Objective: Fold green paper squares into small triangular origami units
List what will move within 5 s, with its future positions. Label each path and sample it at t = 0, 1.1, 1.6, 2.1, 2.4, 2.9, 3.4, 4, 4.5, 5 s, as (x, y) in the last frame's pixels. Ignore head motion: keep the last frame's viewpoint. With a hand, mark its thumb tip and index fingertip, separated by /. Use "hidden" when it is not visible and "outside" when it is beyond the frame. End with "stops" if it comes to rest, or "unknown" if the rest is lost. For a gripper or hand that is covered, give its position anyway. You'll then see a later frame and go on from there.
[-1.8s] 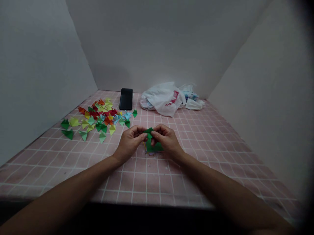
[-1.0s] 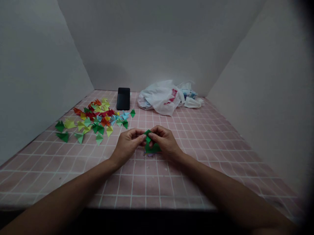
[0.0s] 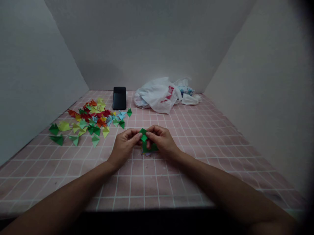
folded green origami paper: (144, 135) (144, 138) (145, 142) (147, 139) (145, 138) (146, 137) (147, 136) (145, 133) stops
left hand: (145, 134)/(144, 134) (145, 135)/(145, 138) (144, 136)/(144, 142) (144, 135)/(144, 142) (143, 134)/(143, 141) (146, 134)/(145, 137) (145, 137)/(144, 134) stops
right hand: (144, 132)/(146, 135) (145, 134)/(148, 137) (145, 135)/(146, 137) (149, 127)/(149, 136) (146, 132)/(149, 138) (145, 133)/(149, 137) (147, 128)/(149, 133) (147, 137)/(148, 133) (146, 133)/(146, 132) (143, 135)/(145, 135)

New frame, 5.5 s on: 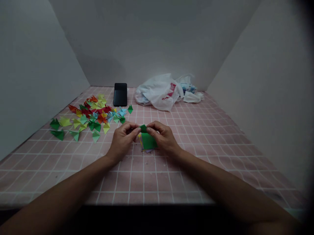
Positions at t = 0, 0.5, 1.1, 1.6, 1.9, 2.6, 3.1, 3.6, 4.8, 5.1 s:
folded green origami paper: (144, 129) (144, 131) (142, 135) (143, 139) (143, 137) (144, 137) (143, 141) (142, 135) (142, 134) (143, 132)
left hand: (142, 128)/(140, 129) (144, 130)/(141, 128) (142, 130)/(139, 131) (143, 132)/(140, 132) (143, 131)/(138, 125) (144, 131)/(141, 139) (145, 132)/(140, 140) (142, 128)/(137, 137) (141, 129)/(137, 138) (146, 133)/(140, 139)
right hand: (145, 129)/(145, 131) (146, 131)/(145, 134) (146, 134)/(145, 137) (144, 133)/(147, 137) (145, 132)/(148, 138) (146, 131)/(150, 137) (142, 133)/(148, 141) (147, 125)/(148, 137) (142, 133)/(146, 141) (145, 132)/(152, 139)

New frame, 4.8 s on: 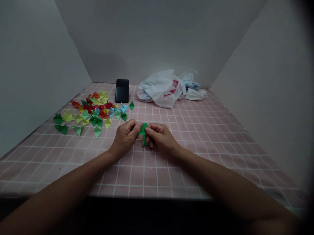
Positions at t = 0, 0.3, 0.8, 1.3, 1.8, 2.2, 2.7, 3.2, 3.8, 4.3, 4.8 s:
left hand: (142, 125)/(138, 134) (147, 129)/(141, 135) (147, 129)/(141, 135) (146, 128)/(141, 135) (146, 127)/(144, 130) (145, 126)/(145, 130) (144, 126)/(141, 124) (145, 128)/(139, 125) (145, 128)/(140, 124) (145, 128)/(139, 125) (143, 126)/(138, 128)
right hand: (143, 128)/(147, 136) (146, 128)/(152, 135) (148, 125)/(153, 132) (147, 123)/(151, 130) (147, 127)/(153, 133) (144, 125)/(148, 130) (146, 127)/(146, 128) (147, 130)/(147, 131) stops

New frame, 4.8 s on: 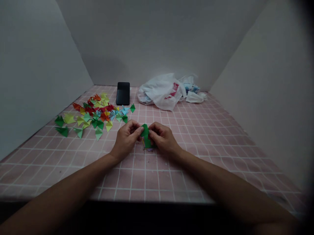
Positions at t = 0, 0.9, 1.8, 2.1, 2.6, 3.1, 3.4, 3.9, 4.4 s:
folded green origami paper: (145, 131) (145, 131) (147, 134) (145, 129) (145, 129) (143, 137) (145, 130) (144, 127) (146, 128)
left hand: (145, 128)/(140, 130) (145, 128)/(140, 131) (155, 138)/(149, 143) (146, 127)/(142, 132) (149, 130)/(143, 135) (143, 127)/(138, 138) (146, 128)/(143, 132) (145, 128)/(141, 121) (145, 128)/(143, 125)
right hand: (147, 132)/(148, 135) (146, 132)/(148, 135) (149, 128)/(154, 133) (147, 128)/(152, 133) (146, 130)/(150, 135) (144, 133)/(149, 138) (148, 125)/(152, 129) (151, 122)/(150, 129) (148, 126)/(148, 126)

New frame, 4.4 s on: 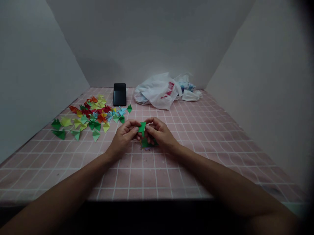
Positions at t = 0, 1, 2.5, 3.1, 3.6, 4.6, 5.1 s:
left hand: (141, 128)/(139, 125) (142, 129)/(140, 128) (142, 128)/(142, 129) (142, 129)/(142, 129) (144, 134)/(145, 130) (142, 129)/(138, 131) (142, 130)/(138, 132)
right hand: (144, 126)/(144, 125) (143, 127)/(145, 128) (143, 131)/(142, 131) (142, 131)/(144, 128) (144, 126)/(150, 129) (143, 127)/(148, 130) (142, 128)/(147, 131)

